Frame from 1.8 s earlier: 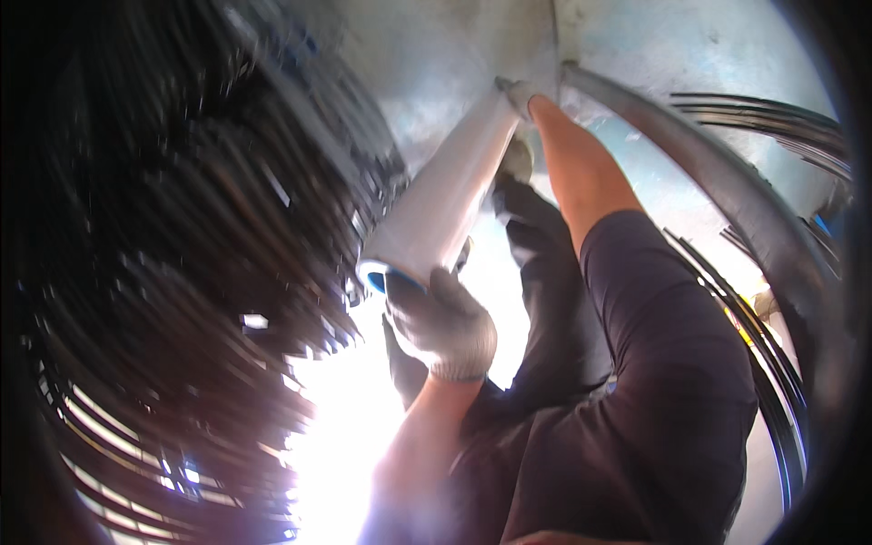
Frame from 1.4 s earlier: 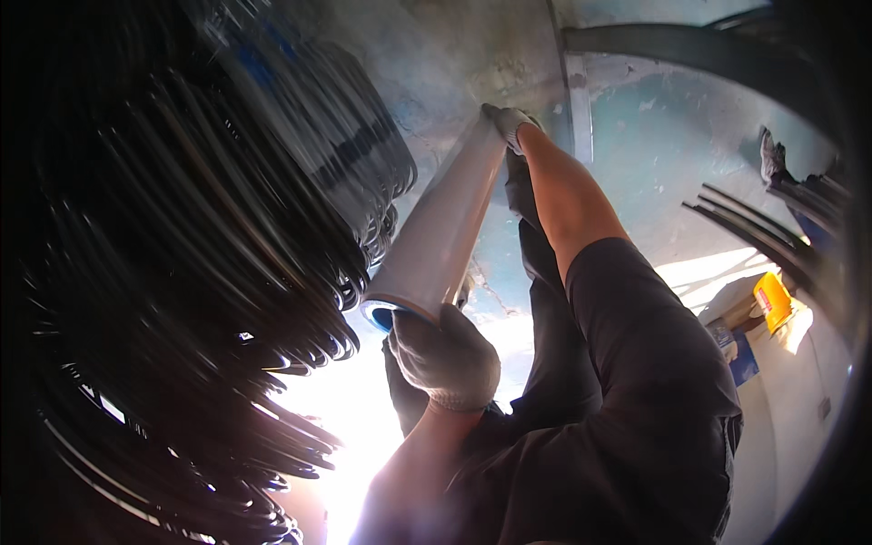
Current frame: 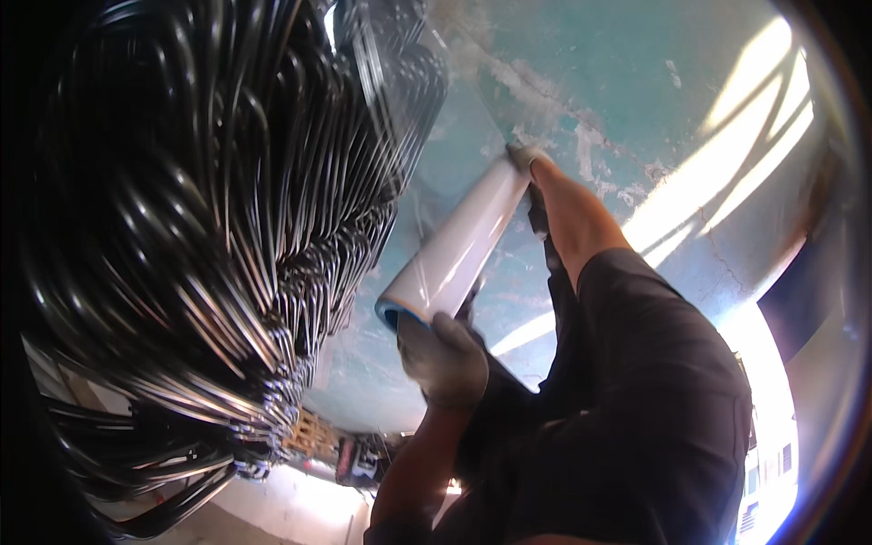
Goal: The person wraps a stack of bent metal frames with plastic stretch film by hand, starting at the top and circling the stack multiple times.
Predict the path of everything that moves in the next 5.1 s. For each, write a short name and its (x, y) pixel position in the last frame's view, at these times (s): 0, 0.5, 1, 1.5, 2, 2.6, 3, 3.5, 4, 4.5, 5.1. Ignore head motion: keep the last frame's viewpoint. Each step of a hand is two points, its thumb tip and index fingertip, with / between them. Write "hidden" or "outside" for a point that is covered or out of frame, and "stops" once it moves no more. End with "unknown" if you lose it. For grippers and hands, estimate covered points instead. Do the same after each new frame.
stretch film roll with blue core: (456, 243) (419, 295) (399, 333) (369, 351) (356, 365) (319, 358) (302, 360) (283, 361) (275, 351) (254, 343) (225, 319)
left hand: (435, 313)/(402, 302) (399, 365)/(376, 356) (380, 393)/(365, 378) (344, 404)/(331, 395) (342, 416)/(333, 404) (309, 401)/(297, 394) (295, 404)/(283, 396) (275, 403)/(264, 395) (263, 396)/(255, 387) (243, 386)/(235, 375) (211, 361)/(206, 353)
right hand: (498, 145)/(510, 146) (488, 208)/(495, 210) (464, 256)/(468, 254) (441, 295)/(446, 294) (416, 311)/(422, 310) (365, 310)/(367, 307) (346, 316)/(348, 312) (329, 324)/(330, 320) (321, 323)/(323, 318) (304, 320)/(306, 316) (274, 303)/(276, 298)

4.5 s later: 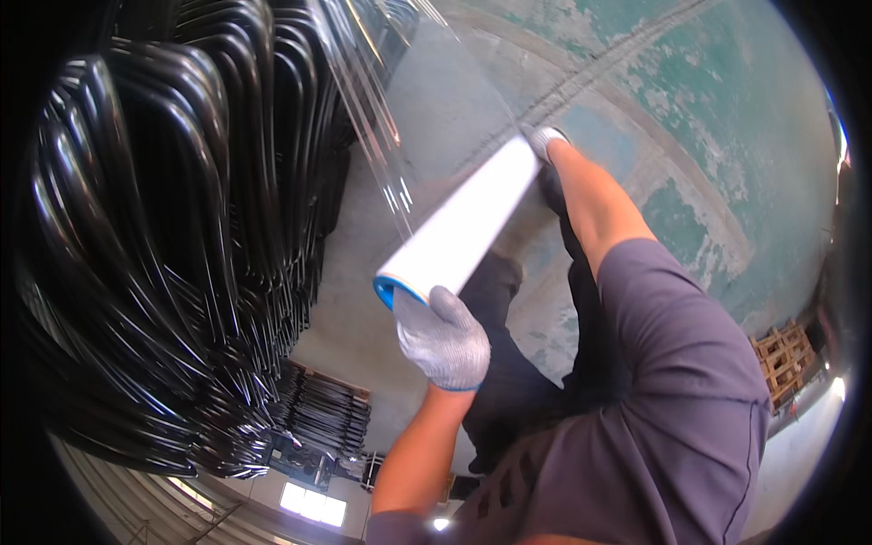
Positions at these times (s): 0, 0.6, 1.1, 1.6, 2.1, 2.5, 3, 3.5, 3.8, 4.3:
stretch film roll with blue core: (461, 219) (398, 261) (370, 289) (348, 312) (333, 326) (315, 325) (299, 326) (292, 328) (278, 323) (266, 327)
left hand: (438, 280)/(398, 281) (367, 329)/(345, 321) (346, 355)/(326, 341) (324, 368)/(305, 355) (308, 374)/(296, 365) (301, 374)/(289, 365) (291, 372)/(279, 365) (291, 375)/(277, 367) (273, 368)/(262, 360) (254, 368)/(244, 361)
right hand: (519, 124)/(533, 134) (477, 181)/(488, 185) (456, 217)/(457, 224) (418, 250)/(424, 253) (401, 276)/(407, 278) (375, 270)/(380, 271) (346, 272)/(349, 271) (331, 271)/(334, 269) (317, 272)/(322, 271) (313, 286)/(315, 284)

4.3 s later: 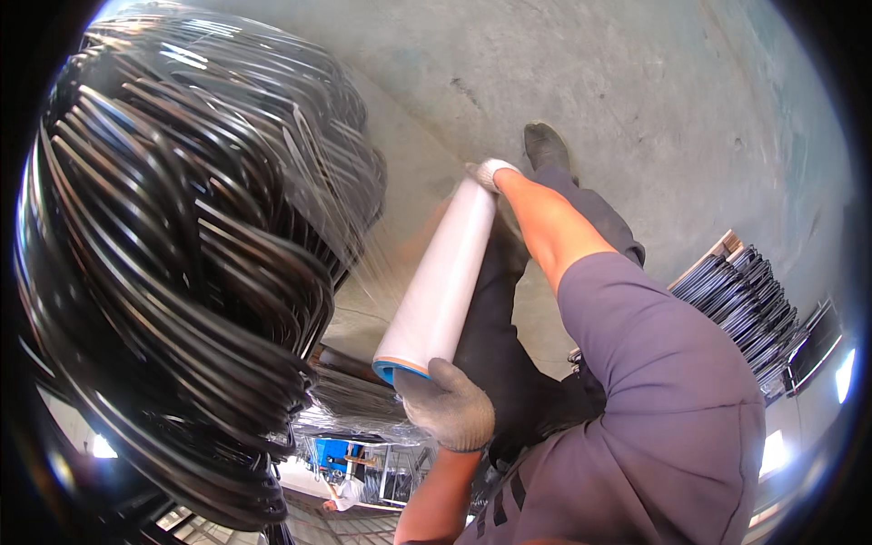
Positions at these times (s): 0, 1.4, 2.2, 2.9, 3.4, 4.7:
stretch film roll with blue core: (440, 278) (400, 339) (384, 376) (363, 394) (344, 396) (284, 358)
left hand: (430, 364)/(401, 367) (363, 415)/(346, 403) (346, 441)/(326, 428) (331, 447)/(322, 437) (319, 446)/(311, 436) (272, 408)/(266, 401)
right hand: (467, 166)/(480, 172) (490, 261)/(492, 269) (467, 309)/(475, 310) (436, 341)/(442, 339) (413, 349)/(419, 343) (336, 309)/(342, 305)

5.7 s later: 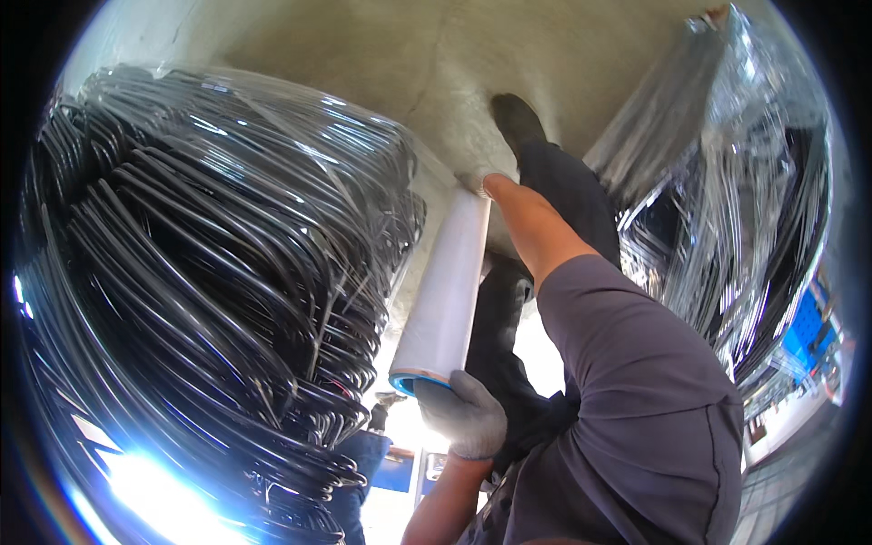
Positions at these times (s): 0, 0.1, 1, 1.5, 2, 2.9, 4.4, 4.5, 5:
stretch film roll with blue core: (446, 286) (453, 298) (487, 345) (482, 375) (455, 397) (411, 407) (402, 414) (397, 413) (386, 403)
left hand: (454, 378)/(424, 373) (451, 389)/(425, 385) (456, 441)/(437, 432) (450, 456)/(425, 444) (421, 465)/(403, 452) (392, 473)/(382, 464) (392, 474)/(377, 464) (389, 472)/(375, 463) (393, 456)/(378, 448)
right hand: (456, 172)/(472, 173) (465, 183)/(482, 182) (533, 229)/(548, 229) (538, 273)/(553, 273) (527, 310)/(536, 309) (480, 331)/(491, 325) (468, 352)/(467, 349) (461, 352)/(460, 348) (434, 333)/(433, 331)

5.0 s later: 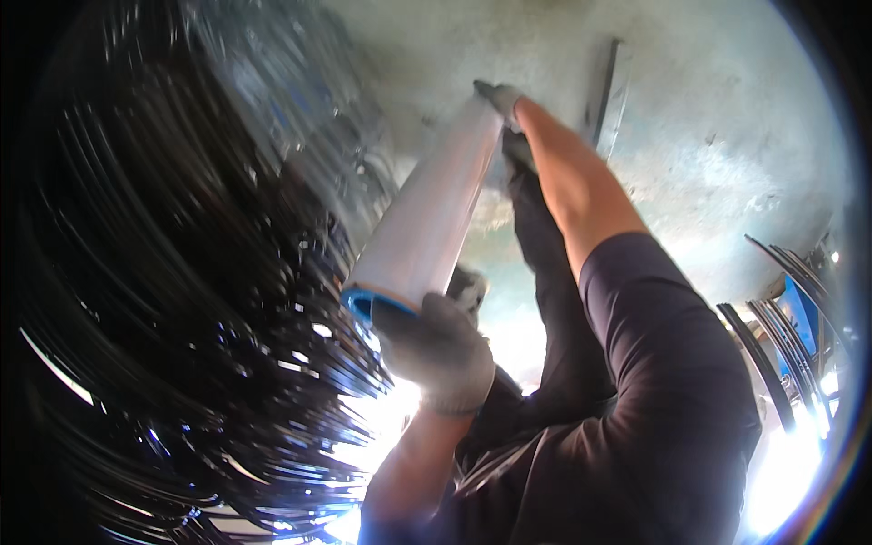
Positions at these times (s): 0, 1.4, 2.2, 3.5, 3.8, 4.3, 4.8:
stretch film roll with blue core: (429, 204) (408, 292) (367, 312) (300, 348) (286, 356) (248, 349) (222, 344)
left hand: (433, 281)/(390, 277) (413, 362)/(400, 359) (360, 376)/(346, 371) (273, 387)/(267, 377) (257, 390)/(254, 383) (223, 382)/(218, 374) (195, 371)/(193, 362)
right hand: (477, 77)/(486, 97) (443, 186)/(460, 183) (413, 234)/(421, 234) (362, 323)/(364, 319) (344, 335)/(346, 331) (305, 337)/(307, 330) (275, 332)/(278, 328)

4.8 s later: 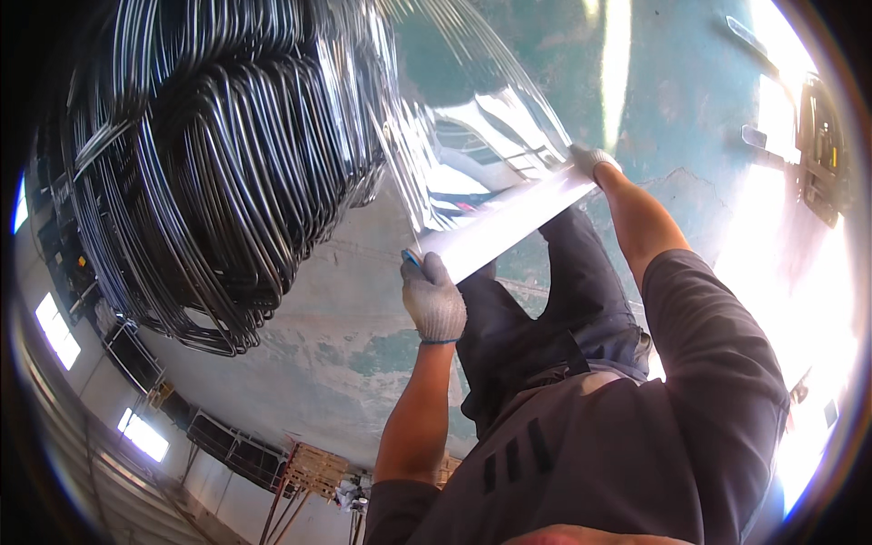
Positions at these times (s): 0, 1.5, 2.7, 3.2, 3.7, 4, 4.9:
stretch film roll with blue core: (504, 222) (351, 261) (304, 299) (294, 328) (264, 326) (251, 323) (216, 306)
left hand: (428, 250)/(423, 253) (325, 294)/(310, 287) (267, 325)/(262, 313) (257, 350)/(253, 338) (229, 341)/(227, 331) (217, 339)/(216, 330) (185, 315)/(184, 307)
right hand: (572, 148)/(583, 157) (409, 217)/(411, 224) (372, 286)/(375, 291) (361, 320)/(364, 322) (328, 330)/(330, 330) (310, 325)/(314, 328) (269, 314)/(272, 317)

